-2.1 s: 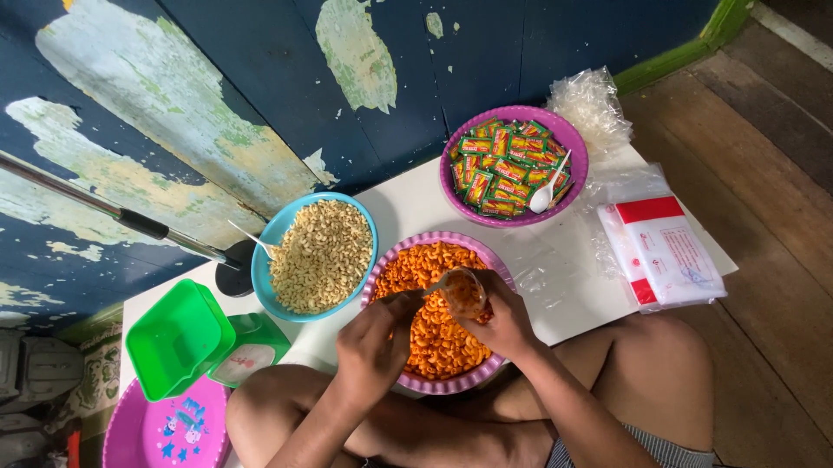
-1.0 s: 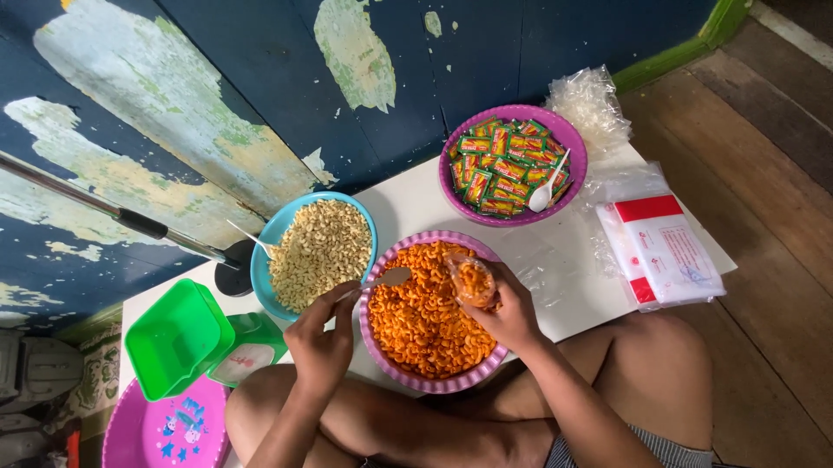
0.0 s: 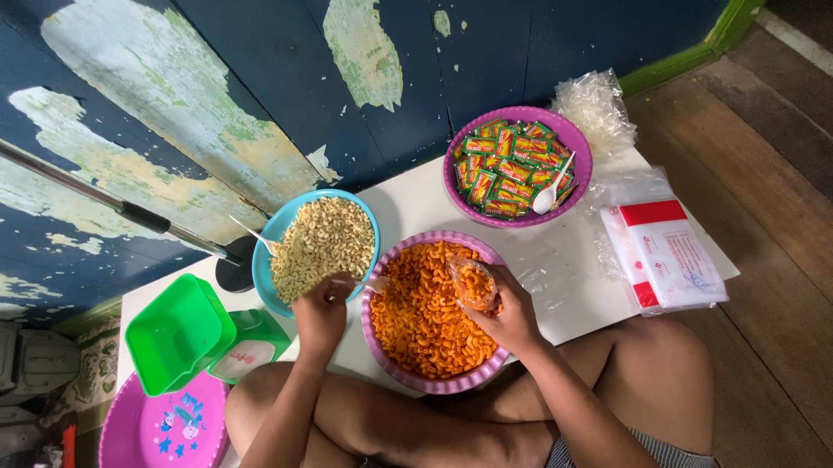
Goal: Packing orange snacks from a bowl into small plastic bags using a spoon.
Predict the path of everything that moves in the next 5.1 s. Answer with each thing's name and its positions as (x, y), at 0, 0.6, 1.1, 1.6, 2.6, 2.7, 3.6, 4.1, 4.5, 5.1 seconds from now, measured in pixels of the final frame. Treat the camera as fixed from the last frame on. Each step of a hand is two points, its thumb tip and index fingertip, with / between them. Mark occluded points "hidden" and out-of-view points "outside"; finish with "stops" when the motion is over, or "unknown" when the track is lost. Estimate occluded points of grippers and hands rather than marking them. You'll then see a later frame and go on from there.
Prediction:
white plastic spoon: (361, 283) (357, 285) (359, 283) (375, 280) (392, 292) (393, 292) (409, 288) (422, 277) (431, 283) (425, 284)
left hand: (345, 283)/(354, 281) (343, 284)/(337, 277) (344, 278)/(339, 275) (353, 276)/(349, 272) (375, 285)/(371, 278) (375, 284)/(372, 277) (378, 282)/(373, 272) (406, 272)/(396, 255) (418, 277)/(414, 266) (400, 270)/(400, 261)

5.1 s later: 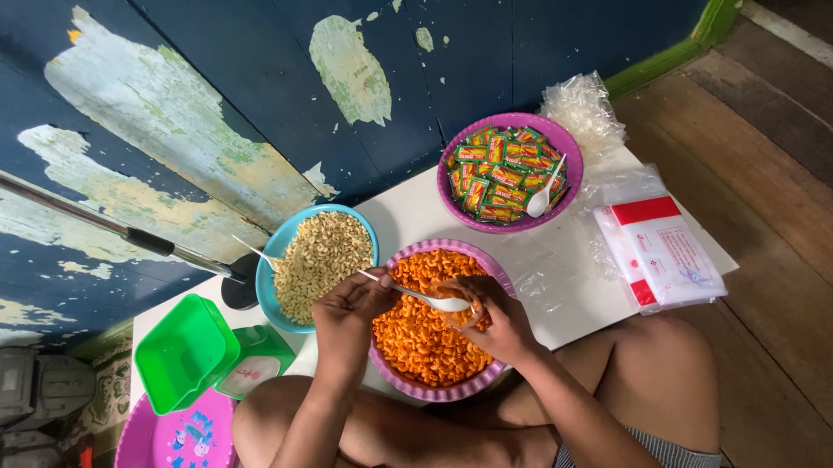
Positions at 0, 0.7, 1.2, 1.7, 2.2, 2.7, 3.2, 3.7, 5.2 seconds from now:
white plastic spoon: (415, 294) (390, 311) (390, 301) (375, 292) (379, 292) (378, 293) (386, 295) (382, 293) (434, 288)
small clear plastic bag of orange snacks: (462, 303) (479, 283) (483, 283) (483, 282) (483, 282) (484, 283) (483, 285) (479, 291) (471, 298)
left hand: (390, 282)/(391, 273) (368, 308)/(366, 300) (377, 297)/(380, 297) (361, 287)/(359, 283) (366, 289)/(365, 288) (358, 290)/(357, 288) (364, 294)/(365, 293) (357, 293)/(360, 294) (420, 278)/(414, 267)
right hand: (449, 324)/(460, 284) (463, 302)/(478, 271) (466, 301)/(481, 270) (467, 301)/(481, 271) (468, 302)/(482, 269) (468, 303)/(482, 269) (467, 305)/(480, 272) (461, 307)/(476, 267) (454, 309)/(463, 268)

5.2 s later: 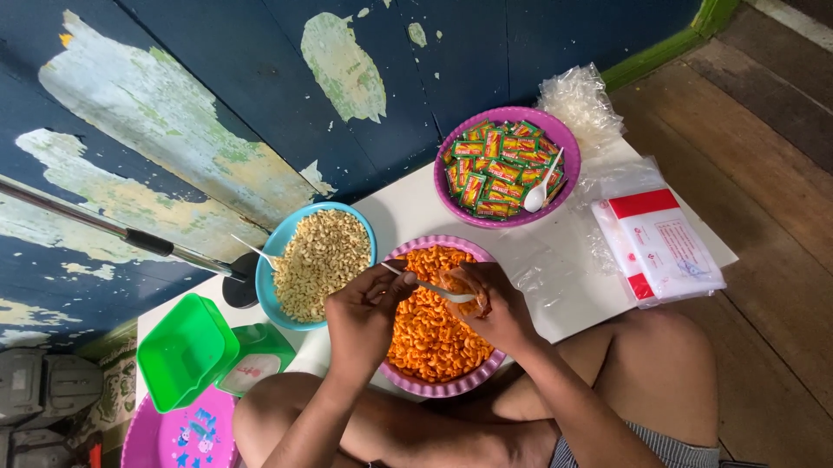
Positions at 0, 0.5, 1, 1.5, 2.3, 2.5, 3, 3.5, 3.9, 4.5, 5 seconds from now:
white plastic spoon: (427, 285) (412, 280) (369, 303) (410, 310) (357, 272) (367, 273) (380, 272) (375, 288) (386, 306) (396, 299) (377, 252)
left hand: (413, 274)/(406, 264) (384, 264)/(383, 264) (343, 301)/(343, 296) (391, 311)/(391, 305) (345, 275)/(349, 275) (355, 275)/(358, 274) (374, 273)/(375, 269) (371, 289)/(369, 283) (368, 314)/(371, 306) (382, 307)/(388, 297) (367, 257)/(371, 249)
right hand: (449, 305)/(457, 264) (450, 308)/(459, 271) (454, 305)/(462, 267) (457, 300)/(464, 262) (460, 298)/(474, 258) (458, 300)/(473, 262) stops

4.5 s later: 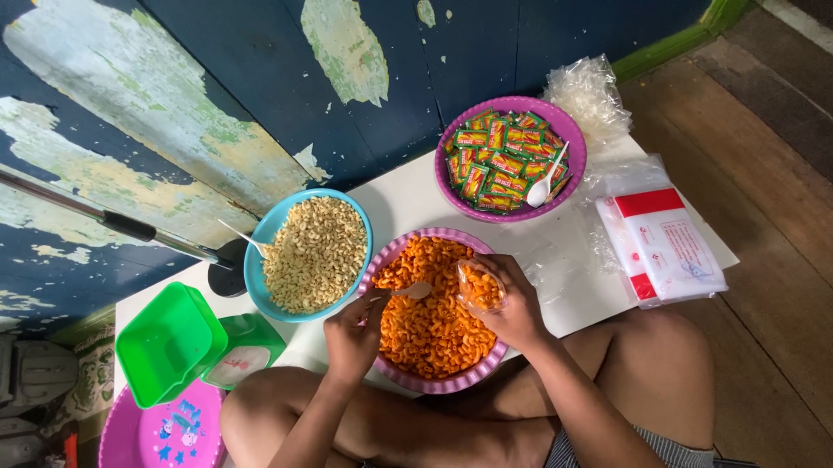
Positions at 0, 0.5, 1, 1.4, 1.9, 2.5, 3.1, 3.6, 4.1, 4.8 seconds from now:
white plastic spoon: (397, 292) (378, 244) (385, 247) (377, 260) (391, 263) (396, 311) (394, 288) (398, 325) (437, 374) (442, 360)
left hand: (383, 300)/(389, 290) (368, 248)/(372, 240) (367, 253)/(375, 244) (371, 262)/(378, 254) (376, 268)/(381, 261) (380, 321)/(389, 309) (381, 303)/(386, 292) (378, 338)/(373, 329) (423, 393)/(419, 387) (431, 376)/(430, 374)

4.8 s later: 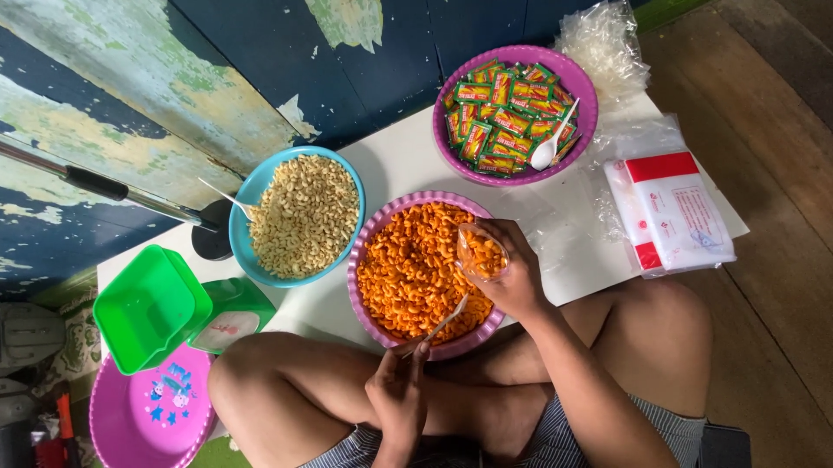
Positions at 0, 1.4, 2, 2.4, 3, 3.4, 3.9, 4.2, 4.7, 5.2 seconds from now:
white plastic spoon: (436, 330) (415, 325) (413, 319) (416, 317) (376, 316) (366, 323) (397, 314) (399, 308) (390, 298) (352, 279)
small clear plastic bag of orange snacks: (482, 252) (479, 253) (478, 252) (479, 252) (473, 256) (449, 273) (443, 279) stops
left hand: (425, 346)/(424, 344) (412, 343)/(406, 334) (403, 332)/(398, 326) (403, 328)/(400, 324) (359, 332)/(353, 321) (340, 344)/(332, 334) (382, 326)/(374, 313) (382, 320)/(378, 305) (377, 301)/(373, 291) (318, 285)/(317, 275)
right hand: (463, 268)/(480, 223) (459, 270)/(476, 225) (460, 269)/(475, 226) (460, 270)/(477, 224) (455, 268)/(463, 228) (441, 292)/(445, 244) (439, 301)/(438, 251) stops

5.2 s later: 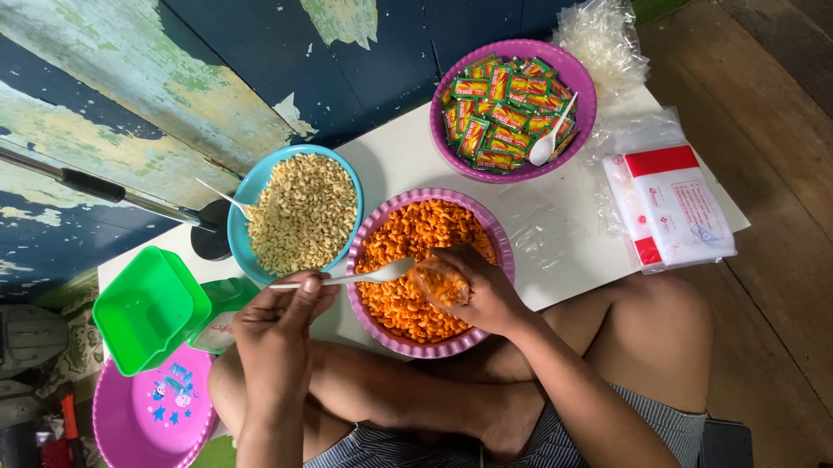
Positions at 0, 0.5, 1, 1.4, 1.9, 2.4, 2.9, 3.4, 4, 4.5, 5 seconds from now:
white plastic spoon: (349, 278) (353, 289) (357, 288) (359, 287) (389, 290) (395, 279) (395, 280) (389, 281) (393, 282) (392, 294) (415, 288)
small clear plastic bag of orange snacks: (440, 282) (472, 253) (476, 249) (489, 244) (488, 245) (486, 246) (488, 246) (489, 245) (488, 245) (457, 265) (454, 270)
left hand: (315, 285)/(313, 275) (331, 290)/(333, 288) (338, 288)/(338, 288) (341, 298)/(336, 287) (381, 316)/(381, 302) (388, 284)/(390, 274) (379, 280)/(374, 273) (373, 281)/(371, 275) (374, 284)/(370, 277) (364, 304)/(356, 288) (393, 327)/(401, 318)
right hand: (433, 300)/(433, 255) (443, 280)/(453, 259) (457, 271)/(469, 226) (465, 264)/(496, 206) (467, 262)/(491, 209) (464, 264)/(491, 207) (466, 264)/(494, 205) (469, 263)/(496, 205) (468, 263)/(493, 206) (443, 291)/(450, 233) (436, 292)/(447, 238)

